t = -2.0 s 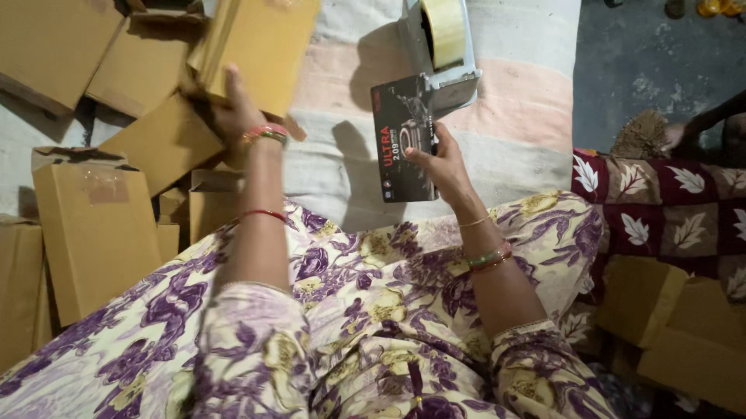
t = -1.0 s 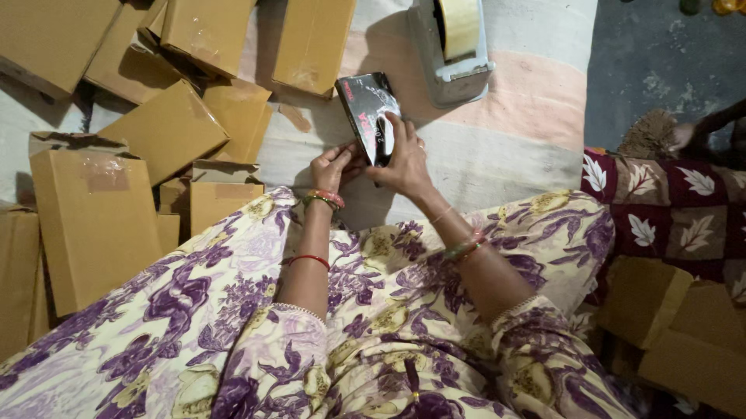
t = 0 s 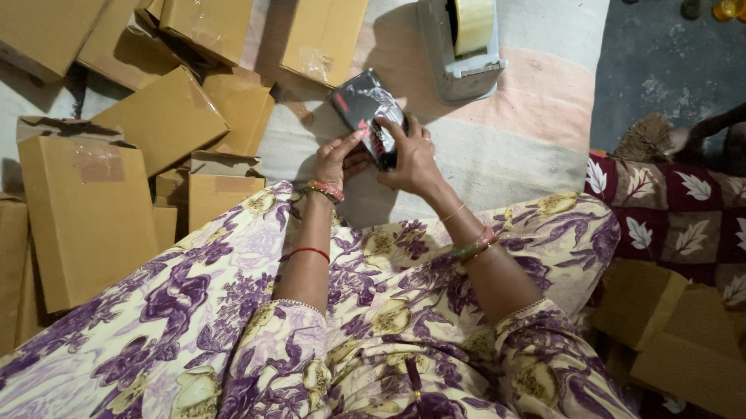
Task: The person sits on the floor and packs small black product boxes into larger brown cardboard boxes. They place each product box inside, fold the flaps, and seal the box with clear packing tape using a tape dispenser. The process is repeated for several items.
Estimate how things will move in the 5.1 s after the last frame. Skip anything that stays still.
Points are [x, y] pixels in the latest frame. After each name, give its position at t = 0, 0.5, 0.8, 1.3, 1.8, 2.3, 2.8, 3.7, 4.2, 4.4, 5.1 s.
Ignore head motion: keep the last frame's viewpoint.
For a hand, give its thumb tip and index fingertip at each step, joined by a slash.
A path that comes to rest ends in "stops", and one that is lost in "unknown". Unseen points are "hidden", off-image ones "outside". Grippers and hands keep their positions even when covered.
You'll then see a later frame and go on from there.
black smart watch box: [371, 116] [373, 126] [383, 127] [383, 128] [384, 129] [385, 124] [393, 142] [404, 139] [400, 146] [407, 140] [425, 122]
small brown cardboard box: [323, 35] [323, 35] [323, 35] [323, 35] [323, 35] [323, 35] [323, 35] [323, 35] [323, 35] [323, 35] outside
left hand: [357, 133]/[361, 135] [351, 128]/[345, 113] [346, 123]/[340, 110] [347, 123]/[332, 119] [351, 118]/[358, 120] [359, 128]/[364, 98] [363, 132]/[383, 111] [388, 128]/[388, 103] [379, 131]/[374, 99] [375, 125]/[362, 101] [362, 20]/outside
right hand: [382, 180]/[379, 118] [383, 170]/[396, 91] [398, 163]/[391, 91] [402, 163]/[391, 91] [379, 175]/[387, 83] [392, 141]/[383, 82] [396, 119]/[419, 97] [388, 126]/[399, 72] [382, 138]/[389, 81] [378, 137]/[405, 72] [424, 189]/[468, 118]

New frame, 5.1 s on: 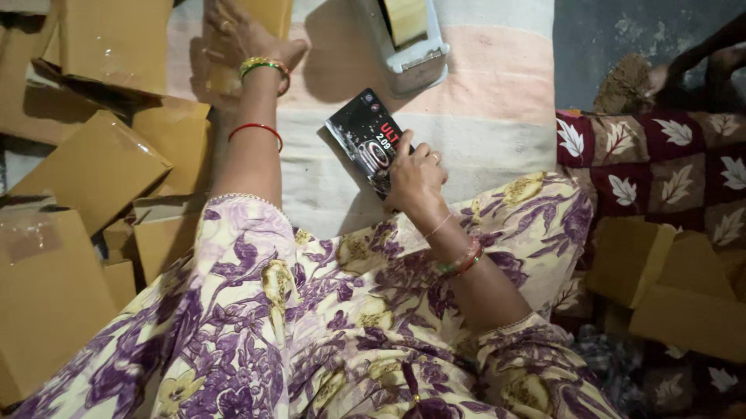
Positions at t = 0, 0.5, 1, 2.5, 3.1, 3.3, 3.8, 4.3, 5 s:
black smart watch box: [373, 142] [375, 142] [364, 147] [353, 71] [290, 98] [281, 102] [273, 100] hidden hidden
small brown cardboard box: [251, 35] [262, 71] [265, 105] [252, 155] [261, 159] [255, 149] [245, 153] [229, 164] [233, 163]
left hand: [296, 49]/outside [277, 93]/[263, 66] [267, 77]/[171, 36] [260, 123]/[234, 75] [272, 136]/[244, 89] [262, 132]/[233, 85] [240, 108]/[233, 97] [224, 120]/[215, 87] [241, 112]/[233, 94]
right hand: [384, 208]/[414, 131] [407, 163]/[410, 144] [383, 149]/[386, 126] [394, 80]/[399, 47] [304, 92]/[285, 31] [319, 71]/[310, 16] [301, 67]/[304, 48] [282, 112]/[254, 77] [268, 96]/[254, 70]

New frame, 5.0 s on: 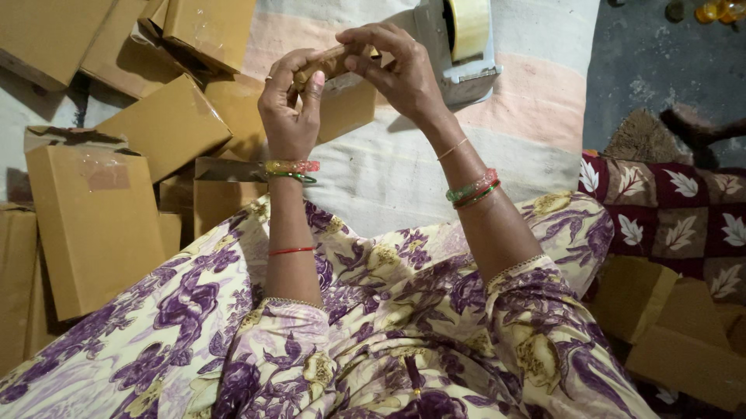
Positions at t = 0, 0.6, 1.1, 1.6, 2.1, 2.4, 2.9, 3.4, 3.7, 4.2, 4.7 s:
strip of clear tape: hidden hidden hidden hidden [463, 58] [466, 66] [464, 87] [473, 109] [466, 94] [335, 84] hidden
left hand: [320, 74]/[317, 56] [354, 92]/[340, 65] [311, 74]/[303, 56] [339, 78]/[324, 79] [338, 81]/[325, 82] [337, 79]/[324, 81] [337, 79]/[327, 82] [334, 76]/[327, 79] [330, 75]/[322, 75] [313, 81]/[329, 79] [345, 87]/[331, 78]
right hand: [347, 62]/[341, 36] [358, 77]/[347, 46] [352, 87]/[339, 58] [470, 67]/[498, 55] [465, 49]/[473, 63] [479, 62]/[479, 60] [461, 95]/[466, 96] [487, 110]/[489, 111] [489, 102]/[486, 93] [353, 91]/[350, 87] [346, 87]/[359, 40]

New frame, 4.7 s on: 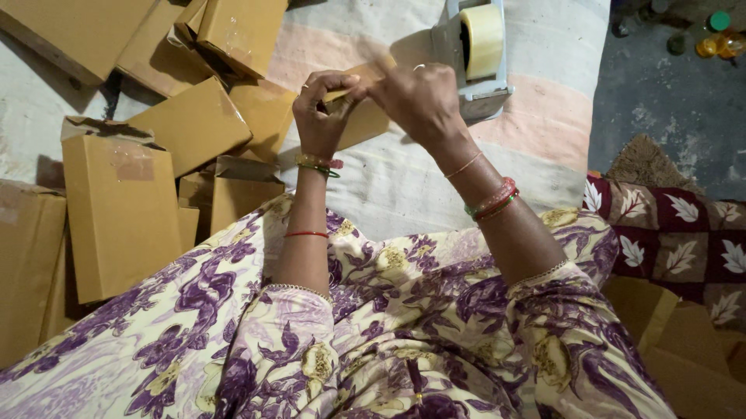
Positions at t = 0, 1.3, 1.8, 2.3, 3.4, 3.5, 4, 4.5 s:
small brown cardboard box: [356, 107] [361, 110] [363, 112] [348, 111] [402, 137] [397, 132] [399, 138] [403, 143]
left hand: [363, 90]/[350, 81] [355, 90]/[349, 77] [355, 103]/[335, 82] [357, 140]/[339, 129] [358, 117]/[345, 116] [353, 118]/[342, 117] [356, 125]/[348, 137] [394, 133]/[340, 118]
right hand: [364, 89]/[379, 46] [357, 91]/[355, 79] [368, 105]/[364, 85] [384, 161]/[394, 121] [425, 162]/[458, 144] [427, 159]/[458, 138] [416, 153]/[454, 130] [379, 159]/[390, 120]

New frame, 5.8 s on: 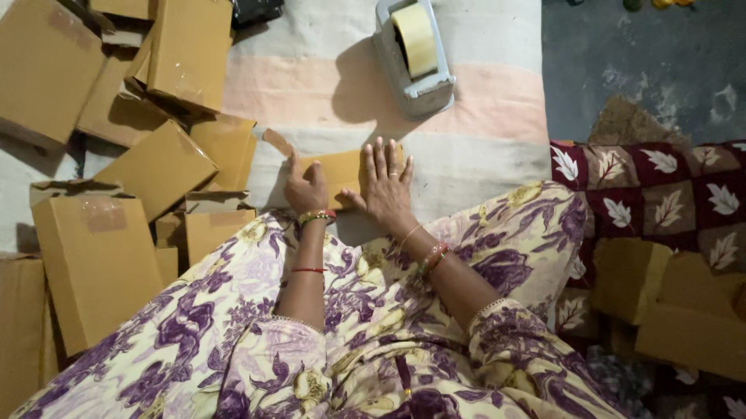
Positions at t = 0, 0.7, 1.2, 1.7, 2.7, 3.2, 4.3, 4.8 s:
small brown cardboard box: [347, 177] [357, 180] [674, 133] [630, 236] [620, 227] stops
black smart watch box: [256, 10] [256, 10] [256, 10] [245, 17] [225, 28] [314, 100] [345, 136] [349, 138]
left hand: [315, 157]/[291, 146] [302, 147]/[300, 142] [260, 148]/[252, 150] [188, 155]/[214, 145] [240, 7]/[257, 12] [340, 147]/[342, 144] [347, 164]/[351, 161] [343, 158]/[352, 156]
right hand: [343, 186]/[371, 141] [381, 156]/[397, 145] [685, 183]/[687, 167] [650, 207]/[664, 203] [410, 143]/[412, 138] [356, 136]/[366, 117] [350, 168]/[359, 122] [351, 166]/[360, 122]

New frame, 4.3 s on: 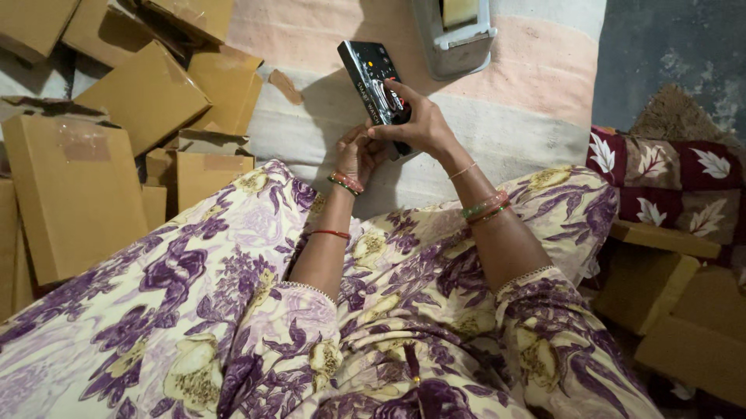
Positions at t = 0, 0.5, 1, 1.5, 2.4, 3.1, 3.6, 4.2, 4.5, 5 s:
black smart watch box: [379, 97] [382, 98] [376, 92] [364, 87] [363, 88] [368, 90] [368, 79] stops
left hand: [368, 128]/[374, 125] [366, 121]/[375, 119] [362, 114]/[373, 115] [371, 111]/[374, 96] [362, 105]/[367, 94] [323, 102]/[338, 96] [305, 71]/[319, 62] [306, 70]/[315, 62] [304, 69]/[316, 61] [339, 80]/[350, 76]
right hand: [375, 134]/[390, 81] [376, 131]/[391, 81] [376, 124]/[387, 78] [381, 121]/[383, 77] [388, 109]/[388, 71] [436, 67]/[416, 67] [441, 65]/[410, 66] [446, 59]/[416, 62] [444, 61]/[417, 63] [377, 101]/[391, 47]

